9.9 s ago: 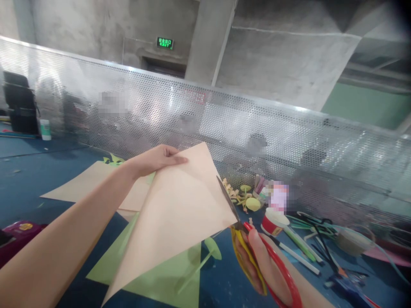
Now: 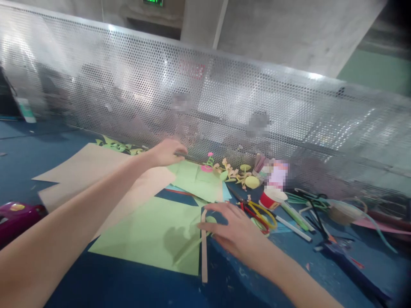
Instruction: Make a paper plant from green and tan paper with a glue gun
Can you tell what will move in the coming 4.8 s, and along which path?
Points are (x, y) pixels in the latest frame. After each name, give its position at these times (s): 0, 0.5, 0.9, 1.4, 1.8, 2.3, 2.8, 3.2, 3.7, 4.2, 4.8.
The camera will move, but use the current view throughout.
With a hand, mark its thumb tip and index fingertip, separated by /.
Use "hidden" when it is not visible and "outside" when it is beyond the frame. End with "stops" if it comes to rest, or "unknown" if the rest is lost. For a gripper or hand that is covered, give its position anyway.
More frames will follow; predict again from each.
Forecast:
tan paper sheet: (119, 201) (118, 190) stops
narrow tan paper strip: (204, 244) (243, 196) (265, 190) (258, 188) (249, 194) (268, 226) (269, 227) (267, 222) (265, 221) (220, 203) (264, 190)
green paper stem with round base: (195, 239) (195, 239) (225, 210) (234, 202) (231, 207) (230, 209) (232, 211) (231, 210) (229, 206) (225, 219) (234, 229)
left hand: (184, 160)/(188, 156) (199, 223)/(219, 226) (215, 210)/(233, 222) (243, 198)/(242, 201) (239, 206)/(239, 203) (236, 206)/(238, 193) (239, 211)/(238, 194) (238, 208)/(239, 194) (236, 205)/(236, 191) (237, 214)/(243, 200) (253, 228)/(258, 230)
right hand: (219, 230)/(201, 226) (242, 198)/(240, 199) (263, 186)/(264, 187) (259, 192)/(258, 195) (250, 196)/(248, 195) (245, 202)/(243, 203) (244, 200)/(242, 199) (245, 202)/(244, 200) (265, 218)/(253, 220) (237, 211)/(234, 214) (255, 205)/(252, 202)

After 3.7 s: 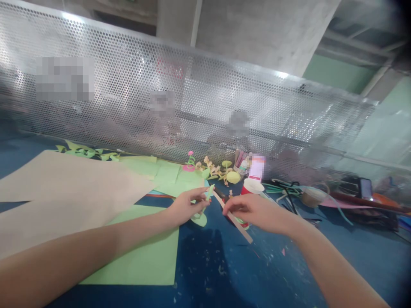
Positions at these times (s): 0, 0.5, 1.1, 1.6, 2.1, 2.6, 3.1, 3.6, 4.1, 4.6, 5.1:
narrow tan paper strip: (232, 218) (185, 205) (227, 186) (233, 194) (231, 193) (232, 193) (223, 190) (232, 199) (207, 209) (243, 254) (253, 256)
green paper stem with round base: (204, 206) (200, 220) (206, 230) (207, 225) (207, 223) (207, 220) (206, 215) (206, 210) (206, 213) (209, 214) (211, 211)
left hand: (210, 204)/(211, 189) (210, 213)/(217, 198) (223, 226)/(230, 227) (220, 221)/(225, 220) (218, 219)/(223, 216) (217, 216)/(223, 213) (215, 210)/(219, 208) (214, 207)/(216, 202) (215, 205)/(218, 205) (216, 210)/(216, 211) (216, 208)/(217, 210)
right hand: (236, 214)/(225, 218) (206, 210)/(205, 214) (224, 202)/(222, 200) (221, 200)/(222, 202) (220, 198)/(220, 204) (223, 198)/(220, 198) (219, 198)/(218, 184) (237, 186)/(235, 180) (221, 196)/(224, 188) (219, 202)/(221, 193) (232, 218)/(230, 212)

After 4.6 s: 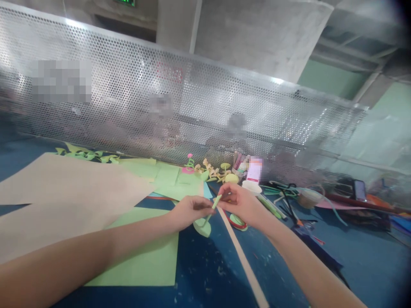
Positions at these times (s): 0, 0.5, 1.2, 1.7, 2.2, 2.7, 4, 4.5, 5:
narrow tan paper strip: (241, 252) (250, 255) stops
green paper stem with round base: (208, 216) (210, 212) (210, 210) (207, 209) (206, 209) (203, 210) stops
dark blue glue gun: (313, 243) (313, 243) (310, 239) (340, 216) (308, 203) (241, 216) (240, 217) (289, 226) (322, 233)
left hand: (215, 211)/(216, 212) (215, 209)/(216, 211) (214, 206)/(217, 205) (211, 202)/(215, 204) (210, 200)/(214, 201) (207, 199)/(209, 196) stops
right hand: (218, 203)/(220, 195) (230, 219)/(229, 213) (315, 248)/(313, 239) (329, 224)/(337, 229) (295, 203)/(290, 209) (230, 222)/(230, 229) (229, 223)/(228, 228) unknown

